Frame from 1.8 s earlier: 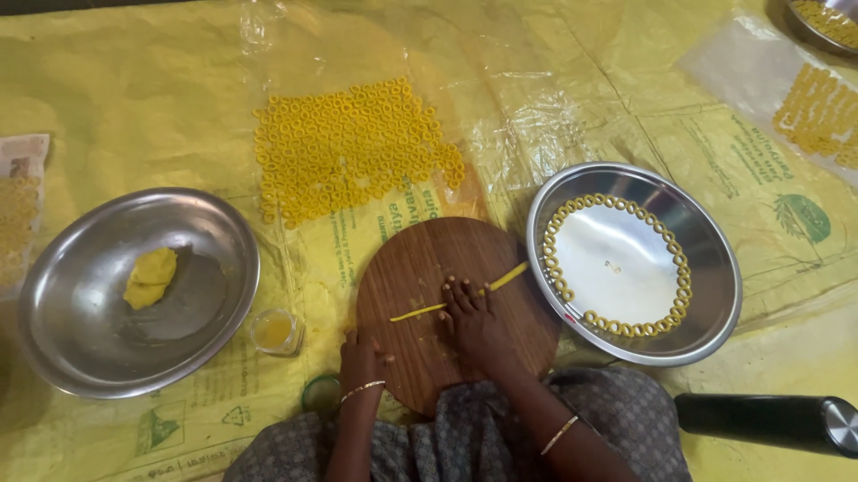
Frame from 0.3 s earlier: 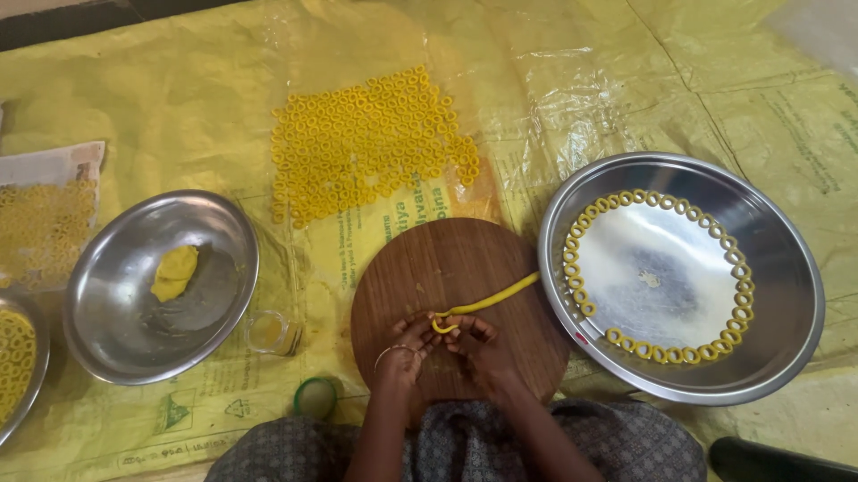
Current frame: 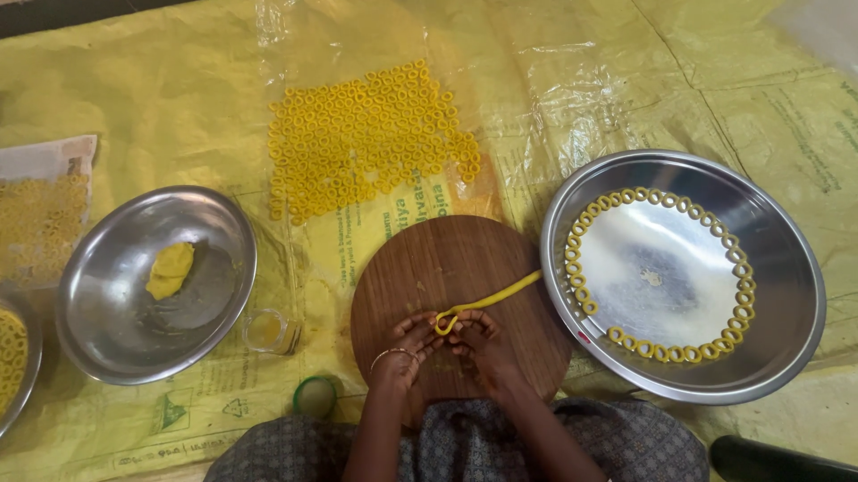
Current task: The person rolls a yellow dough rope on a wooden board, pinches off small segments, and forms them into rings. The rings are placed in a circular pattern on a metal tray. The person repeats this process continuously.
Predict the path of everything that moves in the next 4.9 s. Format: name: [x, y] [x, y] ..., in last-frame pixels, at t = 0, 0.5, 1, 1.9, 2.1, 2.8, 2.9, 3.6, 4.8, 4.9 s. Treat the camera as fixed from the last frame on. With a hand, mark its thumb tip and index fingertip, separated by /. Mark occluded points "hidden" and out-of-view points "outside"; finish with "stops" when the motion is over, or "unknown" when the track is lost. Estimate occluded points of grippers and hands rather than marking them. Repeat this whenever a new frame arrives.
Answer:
small yellow dough ring: hidden [442, 329] [439, 335] [403, 327] [411, 320] [450, 314] [450, 314] [450, 324] [461, 318] [461, 316]
left hand: [431, 320]/[432, 317] [438, 316]/[440, 319] [439, 324]/[438, 321] [400, 329]/[400, 318] [408, 312]/[404, 307] [443, 306]/[441, 303] [442, 307]/[442, 305] [443, 316]/[442, 317] [450, 316]/[449, 305] [448, 313]/[450, 307]
right hand: [457, 324]/[456, 317] [455, 331]/[448, 320] [459, 323]/[449, 310] [435, 343]/[436, 335] [441, 339]/[434, 327] [456, 310]/[455, 305] [457, 311]/[457, 304] [457, 317]/[453, 303] [469, 309]/[464, 299] [474, 307]/[466, 299]

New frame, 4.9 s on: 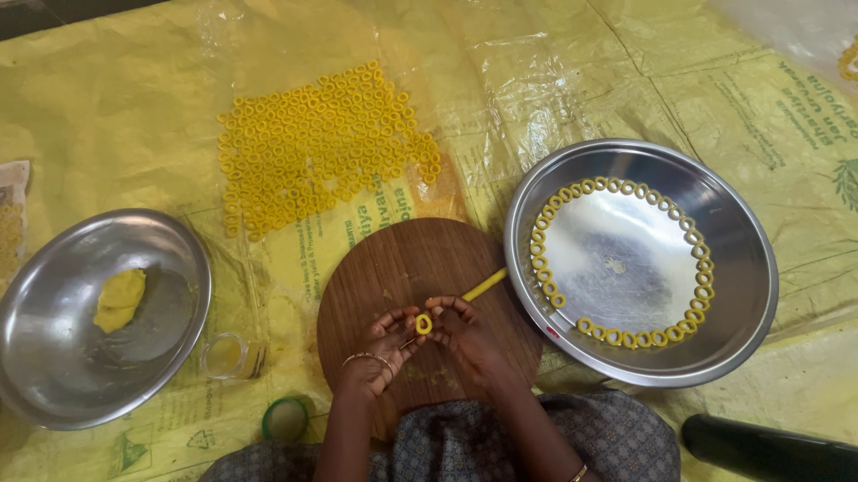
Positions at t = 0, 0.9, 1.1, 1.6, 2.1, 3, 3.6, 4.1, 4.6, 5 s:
yellow dough rope: [465, 296] [465, 296] [465, 296] [465, 296] [465, 296] [465, 296] [455, 304] [445, 300] [415, 316] [419, 319]
small yellow dough ring: [424, 324] [464, 303] hidden hidden hidden hidden [578, 311] stops
left hand: [413, 320]/[416, 312] [460, 311]/[449, 290] [471, 349]/[468, 338] [479, 348]/[479, 352] [484, 355]/[483, 350] [499, 343]/[498, 335] [418, 335]/[412, 324] [408, 338]/[401, 320] [377, 334]/[369, 318] [399, 355]/[382, 332]
right hand: [438, 311]/[431, 303] [476, 309]/[475, 296] [577, 291]/[573, 283] [587, 309]/[582, 312] [589, 308]/[583, 308] [534, 311]/[527, 296] [477, 303]/[466, 279] [478, 307]/[464, 285] [425, 354]/[416, 319] [391, 342]/[387, 305]

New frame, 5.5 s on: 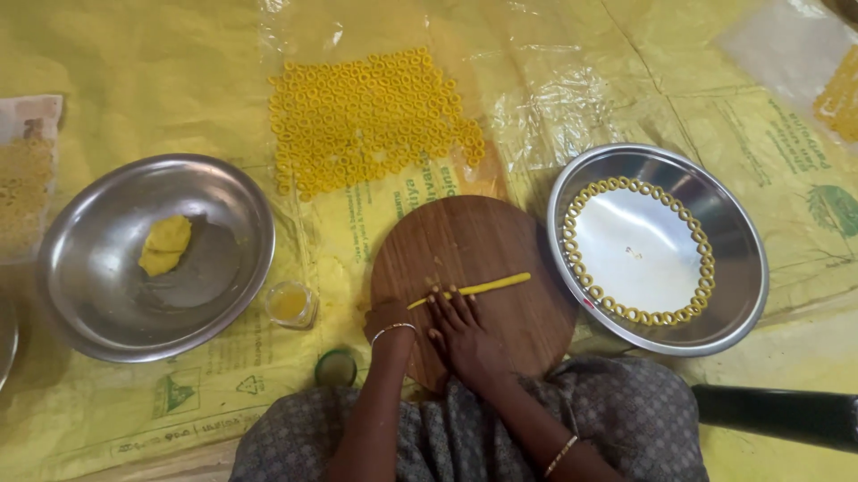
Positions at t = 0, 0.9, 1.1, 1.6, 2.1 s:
yellow dough rope: [468, 291] [464, 276] [468, 286] [464, 274] [469, 285]
right hand: [433, 331]/[434, 294] [428, 298]/[429, 268] [436, 318]/[437, 285] [429, 293]/[431, 261] [439, 312]/[442, 278]

